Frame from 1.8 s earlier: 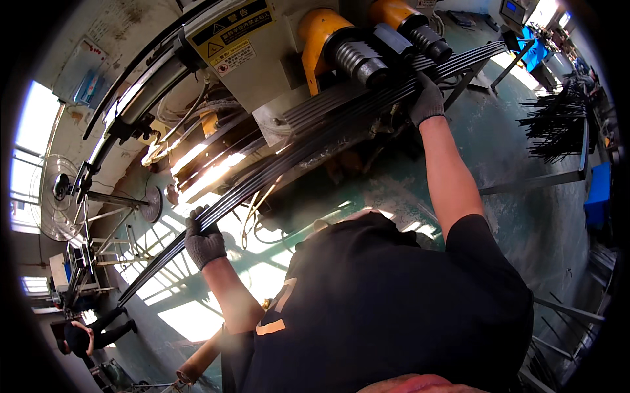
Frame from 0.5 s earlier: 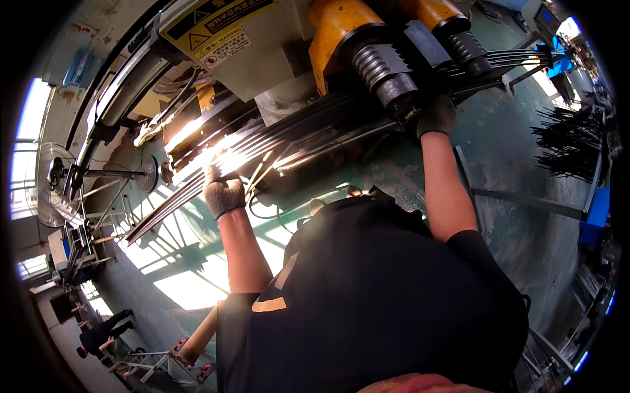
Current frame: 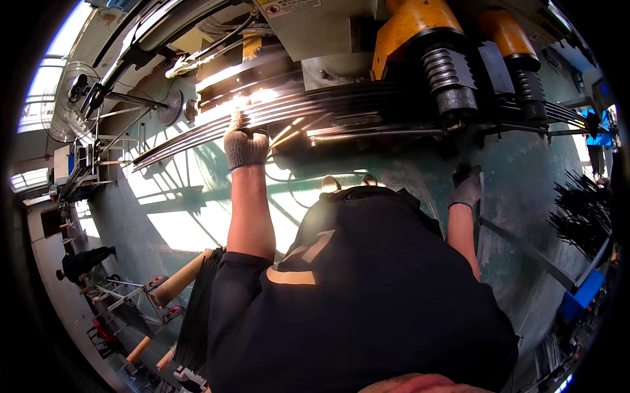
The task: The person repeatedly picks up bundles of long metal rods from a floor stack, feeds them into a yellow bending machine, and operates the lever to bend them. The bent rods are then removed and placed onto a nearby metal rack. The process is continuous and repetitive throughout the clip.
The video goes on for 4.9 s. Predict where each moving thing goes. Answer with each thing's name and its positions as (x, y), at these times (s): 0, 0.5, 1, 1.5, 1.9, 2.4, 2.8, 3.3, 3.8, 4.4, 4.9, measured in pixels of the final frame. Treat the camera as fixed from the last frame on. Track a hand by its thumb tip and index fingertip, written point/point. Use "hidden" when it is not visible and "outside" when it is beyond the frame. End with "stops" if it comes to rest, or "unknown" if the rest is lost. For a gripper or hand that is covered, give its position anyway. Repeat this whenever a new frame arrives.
bundle of black metal rods: (340, 99) (328, 102) (236, 133) (197, 140) (202, 140) (195, 143) (210, 138) (224, 128) (346, 88) stops
left hand: (234, 109)/(239, 101) (264, 104)/(277, 95) (170, 150)/(174, 137) (149, 154)/(154, 149) (157, 154)/(157, 149) (154, 159)/(157, 159) (140, 165)/(139, 152) (132, 168)/(141, 153) (222, 177)/(236, 170) (325, 150)/(323, 148) (350, 169)/(357, 157)
right hand: (476, 166)/(468, 163) (454, 149)/(455, 147) (446, 171)/(439, 174) (403, 203)/(398, 208) (403, 196)/(400, 204) (401, 201)/(398, 209) (397, 205)/(397, 213) (385, 190)/(389, 188) (408, 168)/(412, 166) (322, 169)/(324, 167) (336, 174)/(339, 161)

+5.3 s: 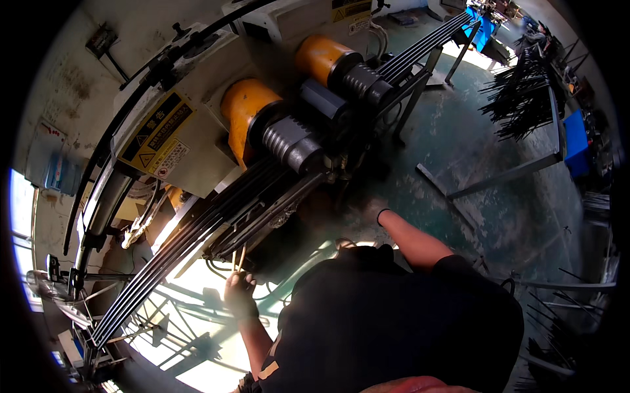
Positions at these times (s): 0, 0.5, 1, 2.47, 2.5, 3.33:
bundle of black metal rods: (256, 185) (237, 167) (231, 123) (228, 115) (228, 111) (220, 129)
left hand: (236, 276)/(239, 272) (56, 246)/(65, 204) outside/(181, 4) outside outside outside
right hand: (357, 211)/(354, 205) (365, 124)/(361, 121) (340, 98)/(339, 95) (339, 102)/(339, 96) (339, 103)/(339, 96) (339, 112)/(334, 107)

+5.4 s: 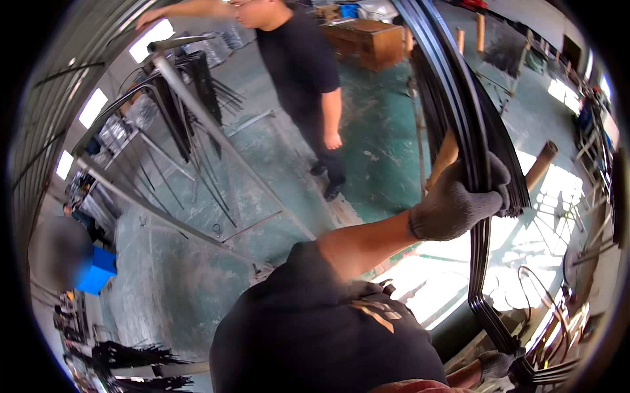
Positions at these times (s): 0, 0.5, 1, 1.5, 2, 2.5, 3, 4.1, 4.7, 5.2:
bundle of black metal rods: (478, 275) (401, 251) (351, 213) (282, 142) (163, 164) (158, 185) hidden hidden hidden hidden
left hand: (501, 201)/(506, 178) (334, 180)/(327, 155) (237, 180)/(229, 164) (179, 160)/(179, 155) (154, 188)/(154, 182) (237, 226)/(244, 226) (402, 123)/(402, 125) (459, 108)/(457, 109) stops
right hand: (526, 347)/(524, 341) (508, 273)/(500, 269) (493, 169)/(498, 178) unknown

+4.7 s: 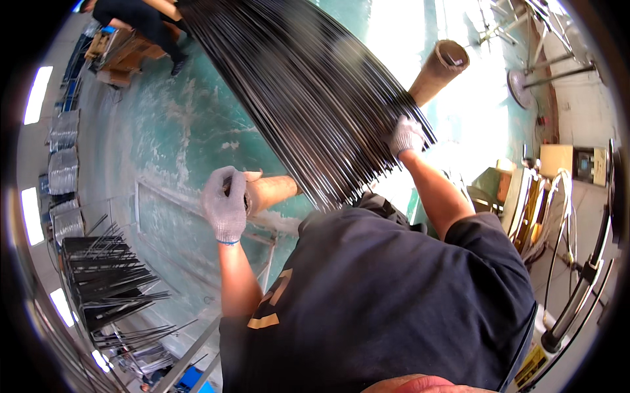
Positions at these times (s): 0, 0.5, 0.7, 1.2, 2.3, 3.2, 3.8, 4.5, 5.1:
bundle of black metal rods: hidden hidden hidden hidden (313, 62) (349, 187) (445, 322) (473, 348) (475, 355)
left hand: (242, 175)/(240, 175) (239, 174)/(237, 173) (238, 172)/(239, 172) (236, 173)/(237, 172) (325, 192)/(321, 183) (364, 213)/(368, 214) (479, 305)/(485, 303) (536, 247)/(533, 251) (528, 285)/(527, 284)
right hand: (388, 138)/(405, 127) (392, 135)/(400, 129) (397, 131)/(403, 126) (398, 129)/(400, 127) (371, 145)/(383, 155) (396, 330)/(397, 331) (421, 355)/(423, 353) outside outside/(443, 390)

